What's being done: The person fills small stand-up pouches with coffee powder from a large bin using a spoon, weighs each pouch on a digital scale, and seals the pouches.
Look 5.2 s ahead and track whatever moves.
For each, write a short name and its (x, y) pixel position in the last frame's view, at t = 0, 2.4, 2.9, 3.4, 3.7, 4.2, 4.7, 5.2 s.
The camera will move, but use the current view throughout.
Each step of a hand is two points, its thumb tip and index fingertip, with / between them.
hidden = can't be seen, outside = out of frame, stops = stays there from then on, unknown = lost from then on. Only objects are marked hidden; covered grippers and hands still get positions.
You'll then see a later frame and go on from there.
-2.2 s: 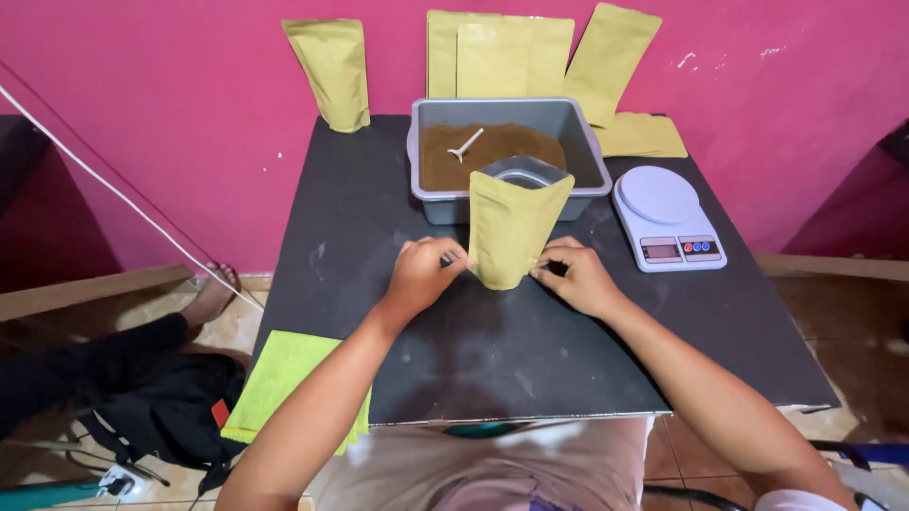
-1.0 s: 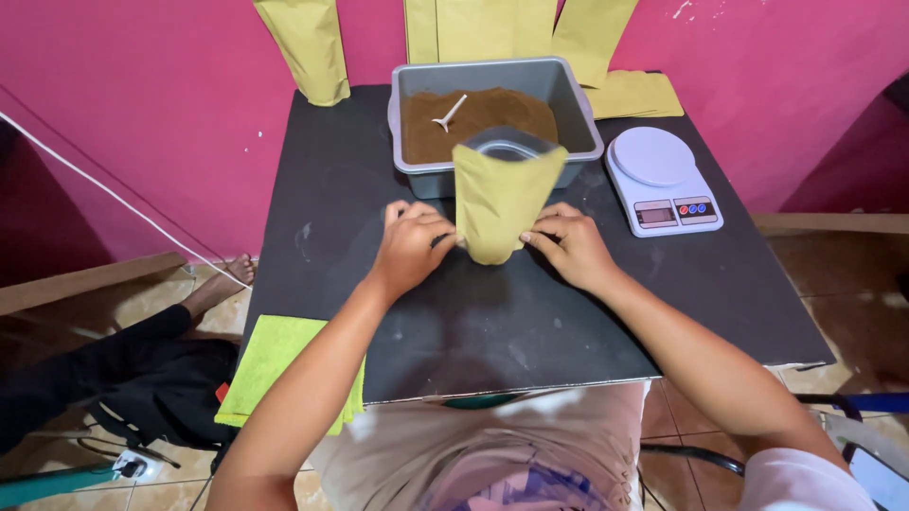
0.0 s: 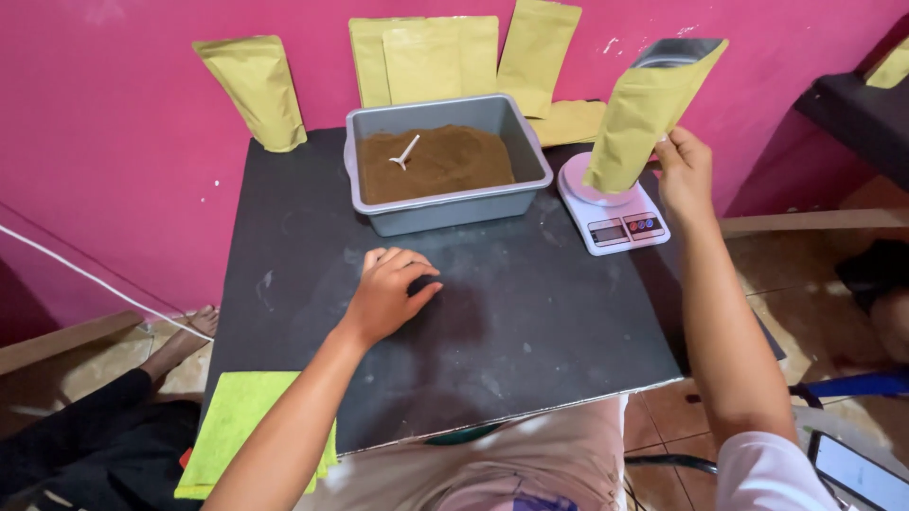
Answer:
open yellow stand-up pouch: (642, 116) (627, 121) (619, 129) (443, 233) (346, 286) (343, 230) (318, 220) (329, 225)
white plastic spoon: (405, 152) (405, 152) (405, 152) (405, 152) (405, 152) (401, 150) (430, 165) (444, 199)
gray bin of coffee powder: (445, 162) (445, 162) (445, 162) (445, 162) (445, 162) (445, 162) (447, 158) (446, 205)
right hand: (662, 138)/(647, 137) (637, 161)/(634, 151) (642, 163)/(636, 162) (494, 250)/(485, 248) (429, 298)/(420, 296) (394, 157)/(393, 142) (429, 163)/(434, 166) (447, 189)/(452, 200)

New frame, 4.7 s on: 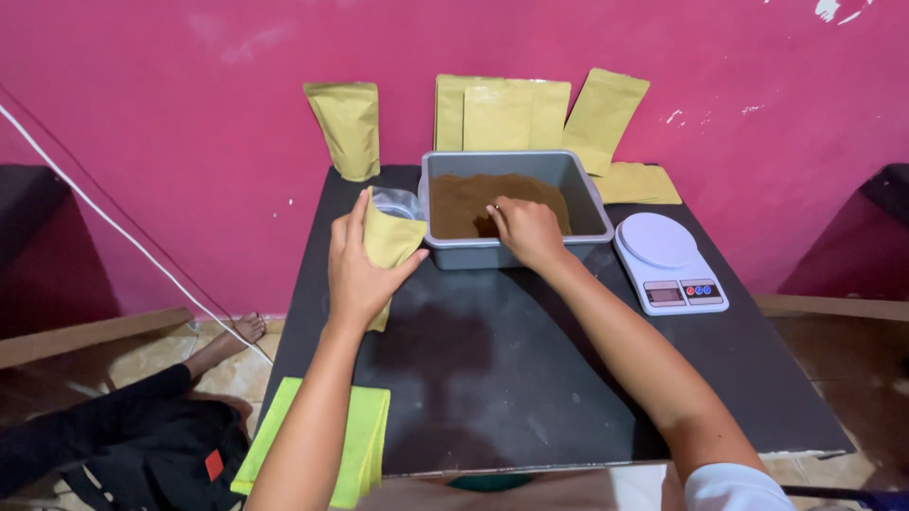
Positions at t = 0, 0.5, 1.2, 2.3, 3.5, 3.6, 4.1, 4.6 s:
open yellow stand-up pouch: (389, 248) (400, 255) (416, 253) (423, 259) (423, 251) (423, 252) (422, 249) (425, 257)
white plastic spoon: (493, 212) (507, 243) (515, 213) (473, 224) (515, 228) (519, 224) (535, 189) (512, 238)
gray bin of coffee powder: (513, 207) (507, 252) stops
left hand: (426, 258)/(366, 191) (440, 270)/(383, 196) (447, 282)/(408, 213) (456, 284)/(420, 214) (456, 277)/(412, 208) (457, 280)/(413, 209) stops
right hand: (492, 209)/(495, 213) (510, 235)/(512, 246) (541, 189)/(530, 200) (483, 219)/(474, 220) (539, 206)/(530, 213) (547, 202)/(539, 209) (570, 170)/(562, 181) (526, 224)/(520, 227)

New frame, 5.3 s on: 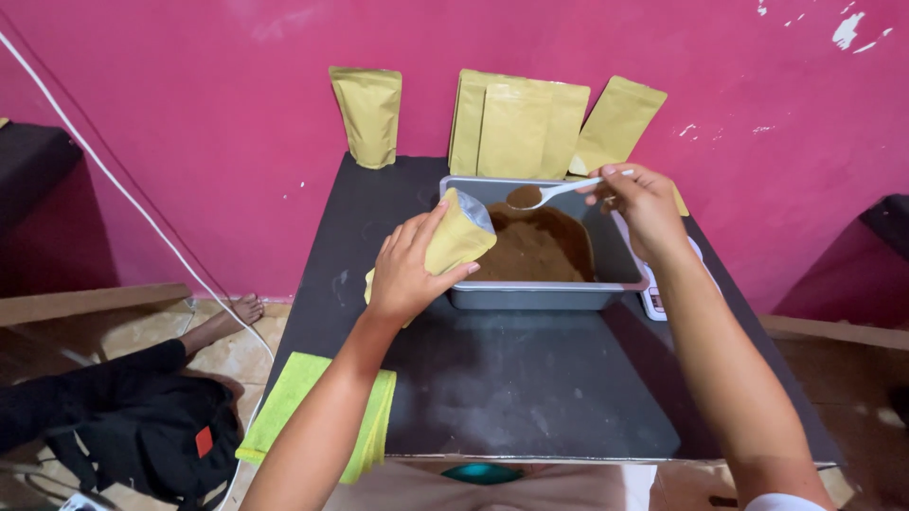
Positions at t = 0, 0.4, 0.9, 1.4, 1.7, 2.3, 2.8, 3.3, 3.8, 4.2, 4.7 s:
open yellow stand-up pouch: (450, 241) (450, 244) (434, 231) (439, 236) (449, 247) (450, 244) (412, 225) (410, 222) (410, 223) (423, 232) (504, 259)
white plastic spoon: (561, 189) (501, 222) (549, 233) (525, 233) (554, 208) (500, 199) (498, 207) (502, 221) stops
gray bin of coffee powder: (537, 243) (537, 243) (537, 243) (537, 243) (537, 243) (537, 243) (537, 243) (537, 243) (534, 233) (531, 204) (535, 205)
left hand: (478, 270)/(445, 203) (480, 271)/(445, 202) (460, 243)/(417, 190) (459, 249)/(427, 191) (472, 273)/(446, 202) (474, 272)/(449, 199) (437, 237)/(382, 181) (440, 241)/(375, 185) (440, 244)/(372, 187) (453, 254)/(387, 198) (543, 276)/(467, 224)
right hand: (608, 169)/(596, 173) (530, 213)/(521, 210) (576, 209)/(573, 216) (552, 211)/(544, 215) (595, 185)/(587, 189) (538, 185)/(529, 184) (534, 188)/(529, 195) (494, 253)/(501, 209) (509, 274)/(511, 246) (507, 244)/(509, 213) (566, 293)/(576, 298)

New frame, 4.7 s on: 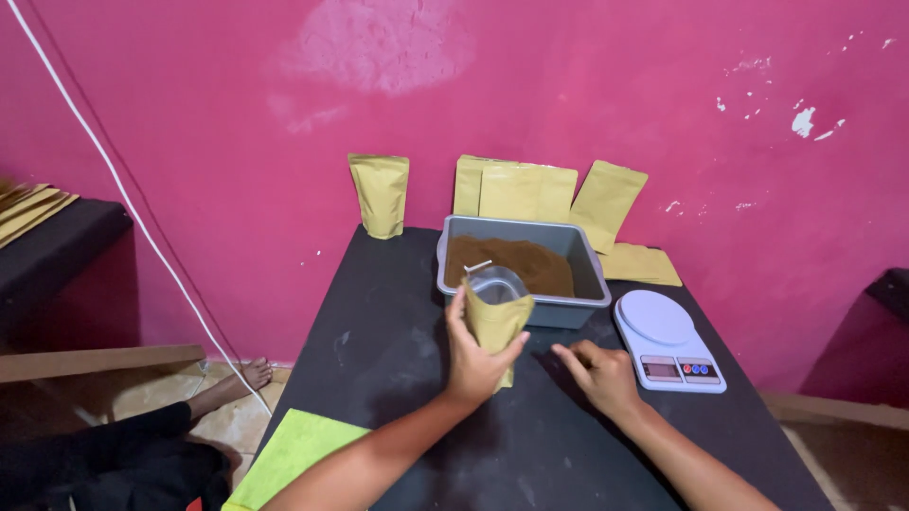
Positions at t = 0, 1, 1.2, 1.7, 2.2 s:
open yellow stand-up pouch: (496, 321) (513, 328) stops
left hand: (532, 337)/(461, 287) (531, 322)/(461, 242) (700, 334)/(680, 256) (784, 233)/(758, 157) (900, 251)/(804, 156)
right hand: (557, 354)/(567, 359) (614, 237)/(622, 217) (627, 217)/(626, 189) (784, 208)/(727, 178) (832, 243)/(809, 181)

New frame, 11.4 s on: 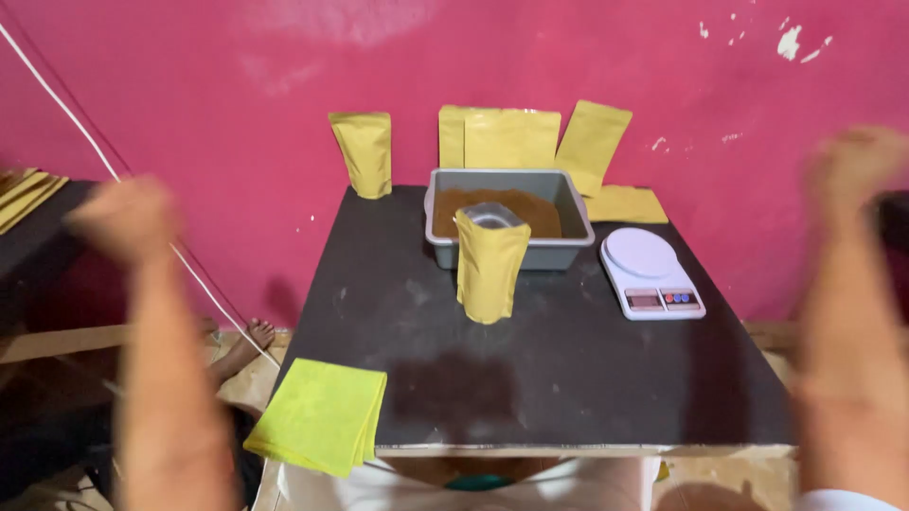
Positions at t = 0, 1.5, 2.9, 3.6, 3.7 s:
open yellow stand-up pouch: (490, 265) (468, 245) (491, 269) stops
left hand: (127, 183)/(142, 202) (501, 262)/(442, 212) (489, 326)/(472, 291) (462, 306)/(461, 295) (461, 306)/(461, 297)
right hand: (841, 154)/(845, 160) (478, 308)/(488, 265) (498, 232)/(502, 214) (526, 291)/(522, 270) (521, 296)/(511, 285)

